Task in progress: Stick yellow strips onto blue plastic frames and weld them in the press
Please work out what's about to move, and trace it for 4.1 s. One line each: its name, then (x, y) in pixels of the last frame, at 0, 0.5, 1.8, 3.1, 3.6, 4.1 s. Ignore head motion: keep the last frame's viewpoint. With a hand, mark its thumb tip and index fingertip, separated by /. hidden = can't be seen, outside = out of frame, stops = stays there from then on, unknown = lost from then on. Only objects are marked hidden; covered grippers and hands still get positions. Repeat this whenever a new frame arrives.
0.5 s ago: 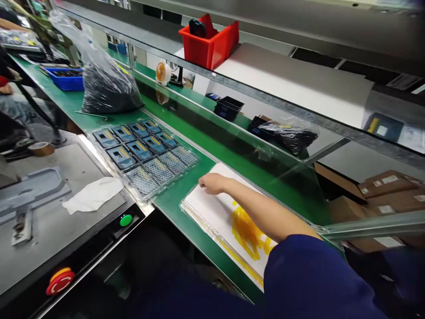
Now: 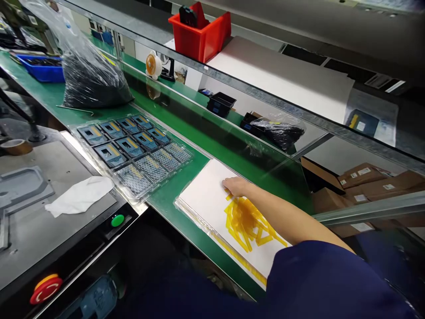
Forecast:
blue plastic frame: hidden (88, 310) outside outside outside (5, 273)
yellow strip: hidden (174, 190) outside outside outside outside
right hand: (232, 192)/(226, 189) (177, 190)/(171, 179) (91, 314)/outside (92, 308)/(73, 312) (97, 313)/(60, 297) (62, 260)/(35, 231)

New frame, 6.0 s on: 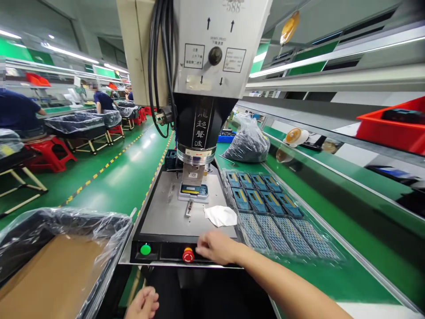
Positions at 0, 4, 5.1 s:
blue plastic frame: (194, 190) (195, 189) (189, 243)
right hand: (201, 249)/(202, 252) (196, 194)/(196, 195) (194, 250)/(196, 250)

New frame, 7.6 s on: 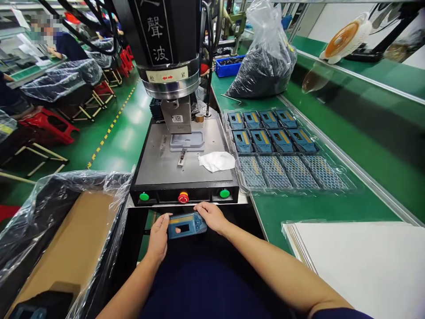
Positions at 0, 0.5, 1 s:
blue plastic frame: (186, 225) (183, 229) (225, 175)
yellow strip: (182, 219) (179, 222) (224, 165)
left hand: (168, 214)/(173, 214) (170, 216)/(172, 215) (176, 222)/(177, 224)
right hand: (197, 206)/(193, 210) (199, 246)/(188, 217) (237, 200)/(239, 175)

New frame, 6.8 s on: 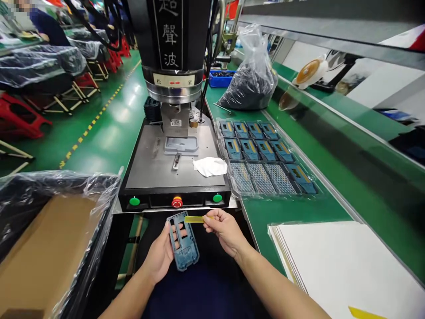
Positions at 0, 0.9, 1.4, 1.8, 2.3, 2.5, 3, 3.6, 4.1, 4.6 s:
blue plastic frame: (183, 241) (181, 244) (178, 243) (183, 241) (185, 240) (185, 240) (183, 238) (182, 224) (187, 150) (180, 142)
yellow strip: (195, 219) (188, 229) (188, 228) (181, 233) (179, 231) (178, 233) (177, 232) (177, 226) (184, 153) (177, 145)
left hand: (169, 221)/(183, 223) (183, 230)/(182, 232) (180, 227)/(180, 231) (169, 220)/(183, 223) (171, 222)/(184, 221) (170, 222)/(184, 220) (171, 223)/(183, 221) (165, 222)/(178, 212) (152, 227)/(167, 224) (143, 226)/(158, 224)
right hand: (205, 218)/(208, 216) (199, 232)/(197, 232) (198, 226)/(200, 227) (195, 251)/(184, 248) (189, 253)/(181, 251) (186, 252)/(180, 252) (182, 259)/(178, 252) (194, 242)/(190, 213) (198, 160)/(193, 142) (189, 147)/(183, 137)

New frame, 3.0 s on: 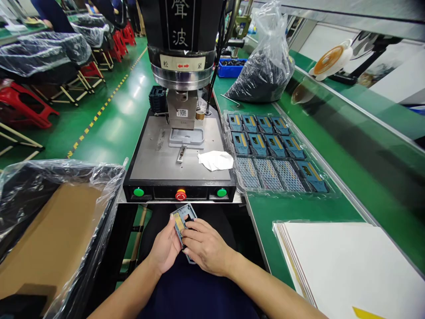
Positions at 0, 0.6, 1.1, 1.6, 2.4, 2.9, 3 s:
blue plastic frame: (187, 230) (185, 216) (193, 142) (185, 135) stops
yellow strip: (180, 224) (181, 218) (189, 146) (183, 137) stops
left hand: (175, 215)/(187, 214) (169, 214)/(181, 205) (156, 218)/(170, 215) (147, 217)/(162, 216) (149, 217)/(144, 203) (163, 210)/(152, 192) (162, 210)/(151, 192)
right hand: (185, 250)/(181, 244) (198, 235)/(194, 206) (203, 153)/(199, 134) (194, 139)/(188, 130) (192, 164)/(190, 155) (226, 194)/(212, 175) (225, 194)/(212, 174)

